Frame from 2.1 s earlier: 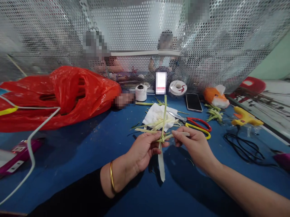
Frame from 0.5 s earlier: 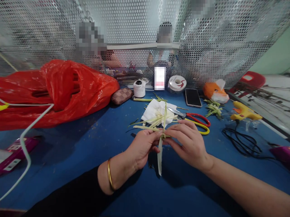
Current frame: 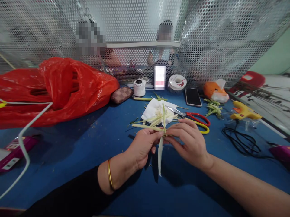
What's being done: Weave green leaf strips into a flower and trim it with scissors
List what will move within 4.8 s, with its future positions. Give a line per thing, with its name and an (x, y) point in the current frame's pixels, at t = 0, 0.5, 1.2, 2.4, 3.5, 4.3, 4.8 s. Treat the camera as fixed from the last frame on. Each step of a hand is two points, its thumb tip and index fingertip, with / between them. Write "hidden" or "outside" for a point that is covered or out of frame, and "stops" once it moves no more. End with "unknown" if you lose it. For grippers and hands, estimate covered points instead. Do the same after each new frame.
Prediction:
woven green leaf strips: (164, 133) (163, 132) (165, 132) (163, 131) (168, 138) (174, 149) (166, 130)
left hand: (167, 133)/(169, 134) (167, 132)/(169, 133) (167, 131)/(169, 130) (166, 132)/(164, 128) (172, 139)/(175, 137) (183, 160)/(185, 159) (170, 130)/(171, 129)
right hand: (168, 136)/(166, 135) (170, 135)/(166, 139) (170, 132)/(171, 130) (170, 137)/(180, 147) (187, 118)/(184, 125) (165, 140)/(169, 143) (183, 119)/(180, 118)

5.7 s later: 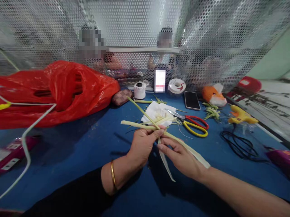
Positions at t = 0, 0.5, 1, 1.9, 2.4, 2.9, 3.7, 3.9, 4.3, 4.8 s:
woven green leaf strips: (159, 130) (163, 134) (171, 145) (169, 144) (163, 135) (164, 134) (165, 138) (166, 137) (162, 136) (163, 137)
left hand: (165, 129)/(166, 127) (170, 135)/(171, 134) (180, 146)/(180, 149) (176, 145)/(177, 148) (171, 134)/(171, 139) (170, 136)/(171, 135) (170, 139)/(169, 140) (170, 139)/(169, 140) stops
right hand: (157, 143)/(162, 153) (173, 128)/(172, 131) (168, 131)/(173, 139) (170, 130)/(170, 134) (168, 137)/(169, 139) (168, 137)/(171, 133) (174, 135)/(180, 144) (175, 135)/(181, 143) (172, 133)/(174, 139) (176, 127)/(173, 129)

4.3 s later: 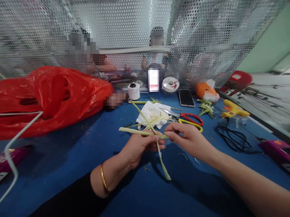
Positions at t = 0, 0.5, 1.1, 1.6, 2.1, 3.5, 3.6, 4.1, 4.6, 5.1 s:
woven green leaf strips: (157, 136) (157, 137) (153, 129) (155, 137) (153, 130) (166, 133) (165, 134) (160, 137) (158, 140) (150, 131)
left hand: (163, 137)/(164, 136) (163, 137)/(164, 137) (156, 127)/(156, 127) (162, 137)/(162, 140) (158, 129)/(159, 131) (160, 144)/(165, 134) (157, 130)/(161, 128) (164, 136)/(168, 141) (165, 140)/(166, 143) (155, 126)/(156, 124)
right hand: (166, 132)/(168, 138) (169, 126)/(167, 128) (155, 150)/(161, 154) (158, 145)/(156, 136) (163, 134)/(163, 129) (170, 133)/(168, 135) (170, 133)/(168, 136) (164, 136)/(168, 140) (164, 136)/(163, 141) (159, 142)/(163, 151)

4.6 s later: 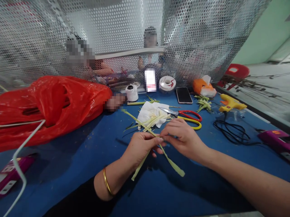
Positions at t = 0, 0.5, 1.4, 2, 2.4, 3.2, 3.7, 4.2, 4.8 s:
woven green leaf strips: (157, 139) (149, 131) (151, 136) (151, 139) (153, 140) (150, 134) (152, 137) (160, 140) (160, 141)
left hand: (164, 138)/(165, 141) (154, 125)/(154, 124) (159, 132)/(160, 134) (157, 131)/(158, 132) (162, 134)/(160, 134) (153, 129)/(156, 129) (156, 131)/(157, 132) (164, 134)/(166, 135) (165, 136)/(169, 139)
right hand: (163, 134)/(162, 139) (159, 141)/(163, 150) (156, 167)/(153, 165) (151, 164)/(141, 159) (152, 162)/(150, 164) (159, 136)/(162, 136) (161, 144)/(158, 147) (162, 133)/(166, 137) (163, 132)/(167, 137)

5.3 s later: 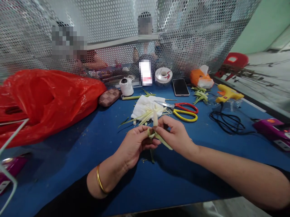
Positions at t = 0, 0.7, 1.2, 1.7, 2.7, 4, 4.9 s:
woven green leaf strips: (153, 134) (153, 132) (148, 128) (152, 130) (151, 129) (152, 131) (159, 143)
left hand: (155, 129)/(155, 132) (161, 133)/(160, 128) (154, 127)/(154, 126) (159, 134)/(160, 131) (153, 129)/(154, 129) (154, 135)/(151, 118) (159, 147)/(158, 118)
right hand: (157, 128)/(160, 131) (156, 126)/(159, 129) (158, 126)/(155, 129) (158, 127)/(156, 129) (165, 127)/(153, 129) (159, 133)/(165, 140) (151, 136)/(153, 139)

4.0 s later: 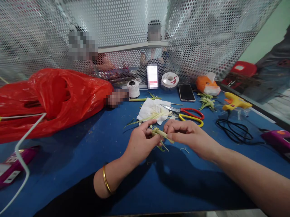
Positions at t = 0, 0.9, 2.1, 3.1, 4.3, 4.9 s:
woven green leaf strips: (159, 133) (165, 145) (175, 153) (162, 138) (158, 134) (152, 121)
left hand: (161, 137)/(157, 121) (166, 149)/(165, 121) (174, 160)/(183, 150) (169, 143)/(170, 138) (162, 128)/(164, 134) (152, 120)/(155, 119)
right hand: (167, 135)/(173, 143) (158, 138)/(160, 141) (167, 120)/(172, 125) (170, 129)/(177, 134) (172, 119)/(175, 124) (177, 113)/(175, 109)

